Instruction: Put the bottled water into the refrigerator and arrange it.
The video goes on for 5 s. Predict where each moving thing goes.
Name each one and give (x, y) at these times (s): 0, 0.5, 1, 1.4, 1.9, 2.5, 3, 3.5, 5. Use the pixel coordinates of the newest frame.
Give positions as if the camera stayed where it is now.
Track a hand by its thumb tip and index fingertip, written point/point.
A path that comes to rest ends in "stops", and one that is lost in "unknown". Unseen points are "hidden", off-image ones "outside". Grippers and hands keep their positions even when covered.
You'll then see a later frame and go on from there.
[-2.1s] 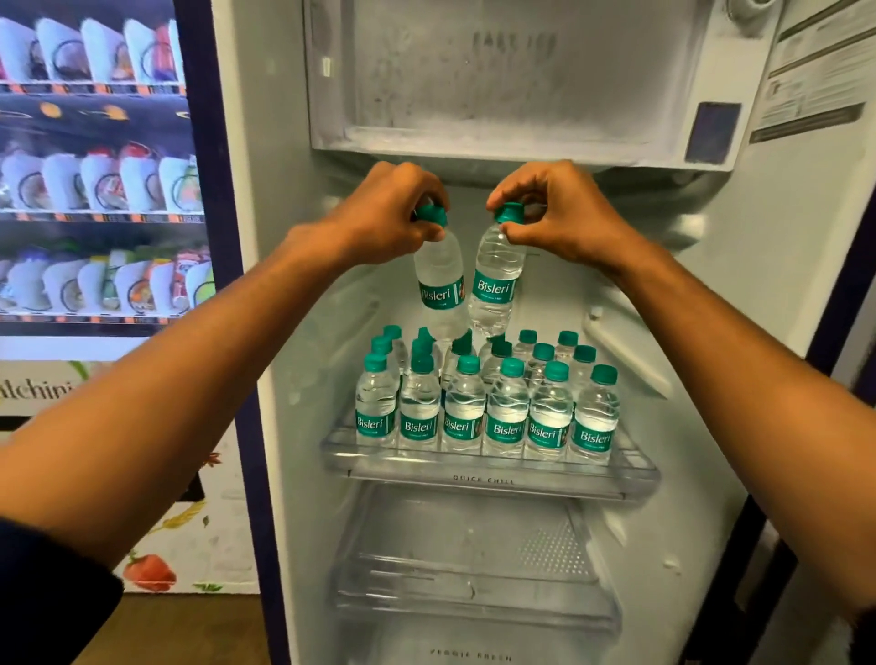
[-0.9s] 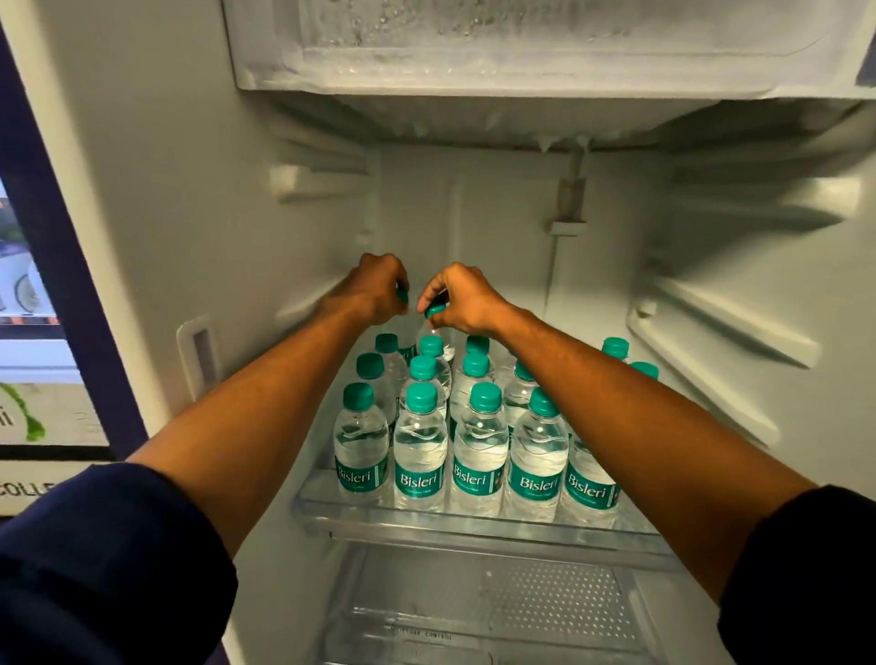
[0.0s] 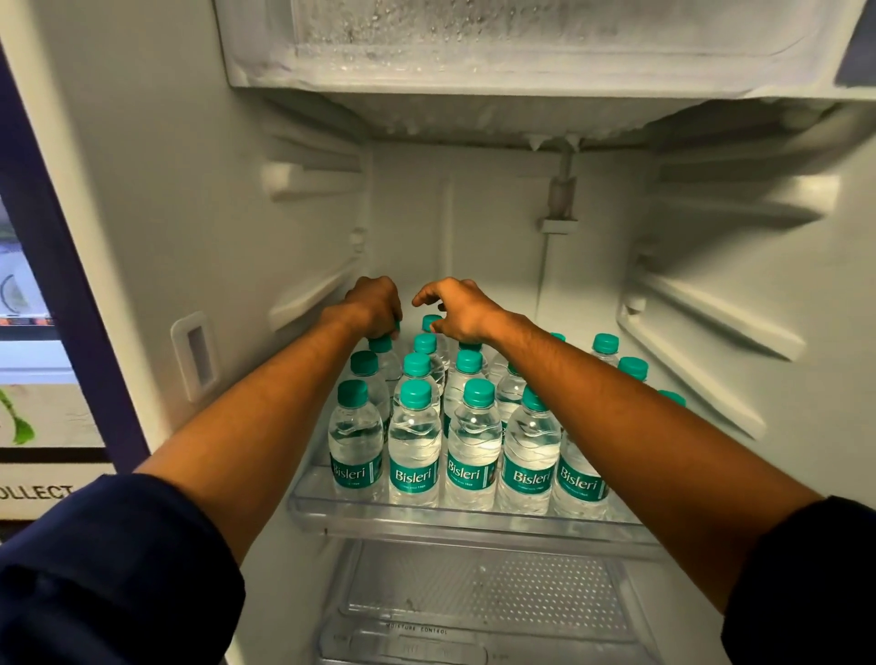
left hand: (394, 330)/(397, 313) (436, 311)/(410, 255) (454, 353)/(412, 277) (451, 481)/(405, 383) (407, 662)/(366, 552) outside outside outside outside
right hand: (433, 327)/(417, 301) (438, 309)/(449, 258) (454, 346)/(480, 271) (438, 455)/(466, 355) (394, 646)/(425, 523) outside outside outside outside

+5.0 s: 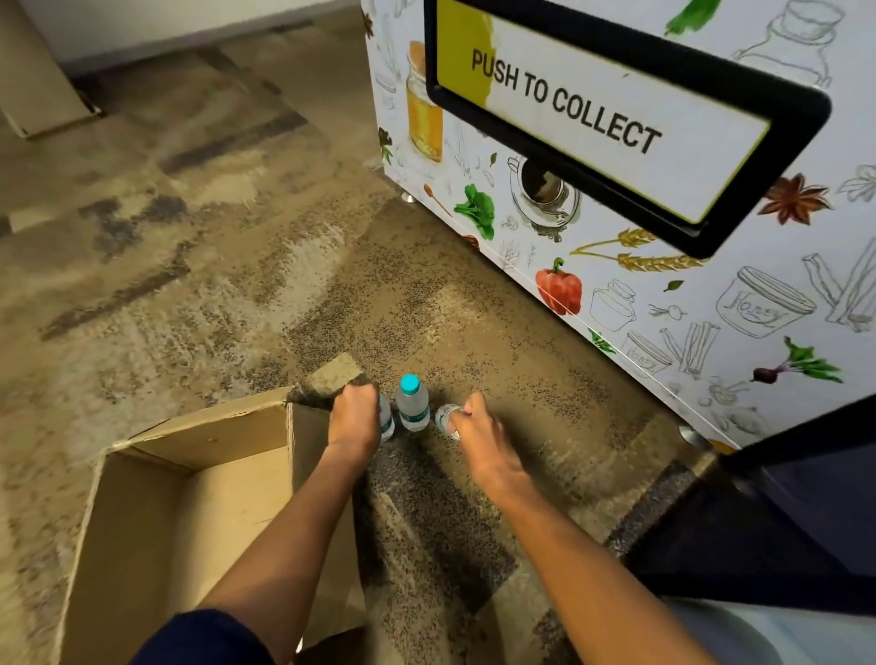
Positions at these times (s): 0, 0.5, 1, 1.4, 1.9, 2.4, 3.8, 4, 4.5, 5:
small Bisleri water bottle with teal cap: (382, 417) (382, 431) (444, 490) (556, 547) outside hidden hidden hidden hidden hidden
small Bisleri water bottle with teal cap: (449, 421) (507, 515) (567, 527) (681, 592) outside hidden hidden hidden hidden hidden
left hand: (363, 410)/(366, 409) (361, 425)/(361, 418) (430, 455)/(430, 439) (530, 492)/(576, 462) (750, 645)/(828, 652) unknown
right hand: (445, 422)/(450, 410) (508, 508)/(503, 503) (560, 514)/(561, 488) (720, 588)/(696, 562) outside unknown

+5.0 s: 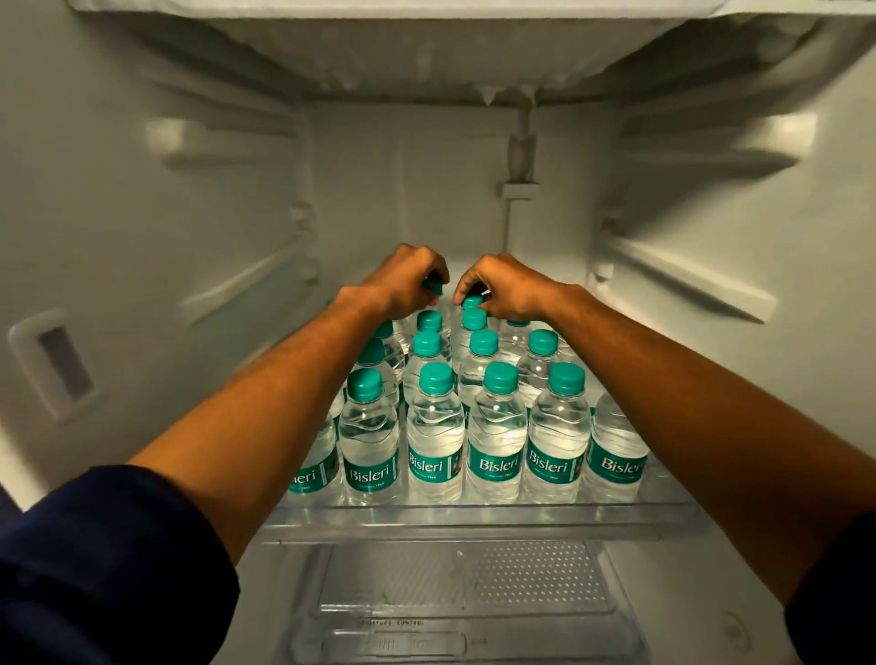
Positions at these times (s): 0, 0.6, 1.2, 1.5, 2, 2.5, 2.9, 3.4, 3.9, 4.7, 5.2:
left hand: (432, 295)/(443, 278) (442, 297)/(441, 276) (459, 302)/(418, 231) (445, 350)/(393, 262) (391, 521)/(336, 416) outside/(324, 601) outside outside outside outside outside
right hand: (474, 312)/(456, 302) (483, 306)/(457, 269) (460, 302)/(484, 230) (444, 348)/(475, 257) (395, 510)/(423, 379) outside/(389, 550) outside outside outside outside outside

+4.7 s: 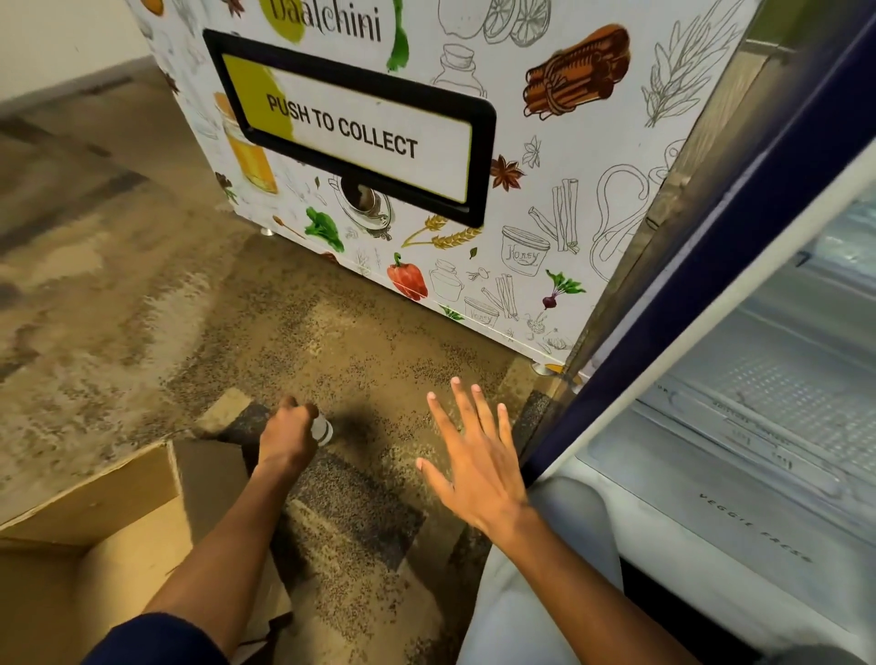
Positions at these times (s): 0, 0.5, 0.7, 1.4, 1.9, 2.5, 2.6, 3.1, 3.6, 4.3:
small Bisleri water bottle with teal cap: (318, 429) (368, 428) (405, 434) (630, 454) outside hidden hidden hidden outside outside
left hand: (300, 435)/(309, 418) (358, 418)/(368, 389) (403, 415)/(416, 374) (699, 432)/(745, 369) outside unknown
right hand: (420, 455)/(436, 390) (420, 456)/(449, 376) (436, 465)/(467, 376) (630, 488)/(657, 420) outside unknown

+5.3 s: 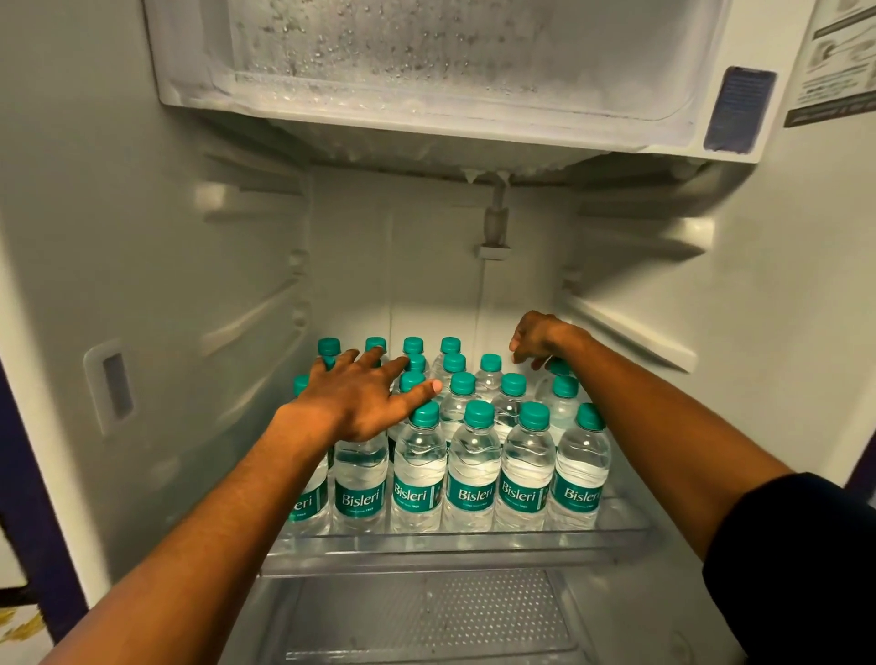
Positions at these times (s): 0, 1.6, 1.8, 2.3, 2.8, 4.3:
left hand: (433, 384)/(408, 355) (433, 384)/(413, 355) (434, 385)/(413, 354) (433, 384)/(413, 354) (433, 385)/(413, 354) (387, 419)/(353, 367)
right hand: (510, 361)/(518, 350) (547, 402)/(547, 382) (548, 401)/(548, 384) (553, 394)/(553, 385) (508, 351)/(521, 349) (543, 359)/(557, 373)

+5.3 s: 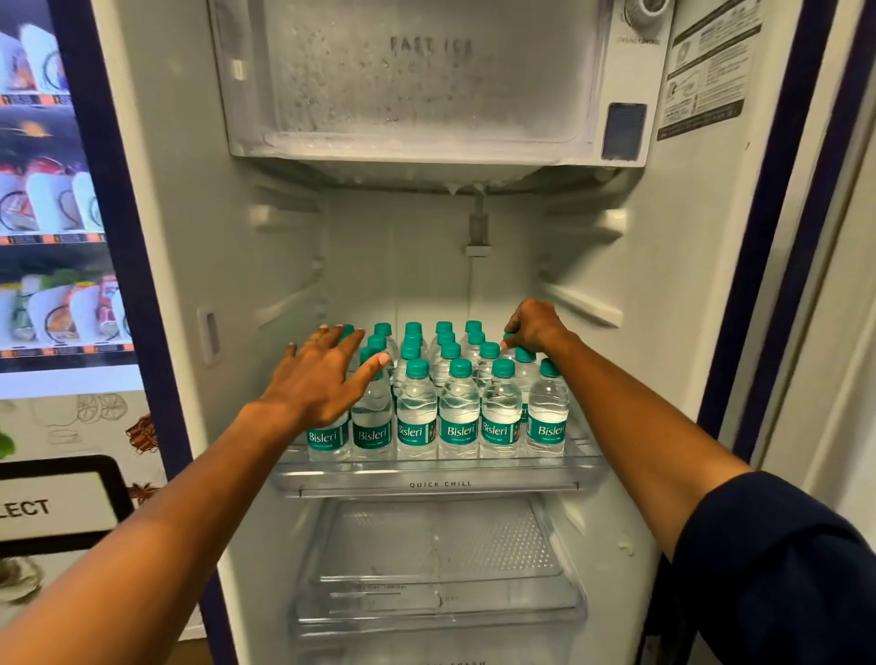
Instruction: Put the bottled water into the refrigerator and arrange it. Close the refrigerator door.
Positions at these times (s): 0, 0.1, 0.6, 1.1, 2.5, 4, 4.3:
left hand: (382, 358)/(360, 324) (381, 360)/(359, 324) (390, 356)/(365, 319) (393, 363)/(367, 328) (428, 254)/(397, 224) unknown
right hand: (500, 347)/(509, 335) (497, 343)/(508, 334) (510, 364)/(526, 346) (506, 349)/(529, 333) (437, 255)/(474, 234) unknown

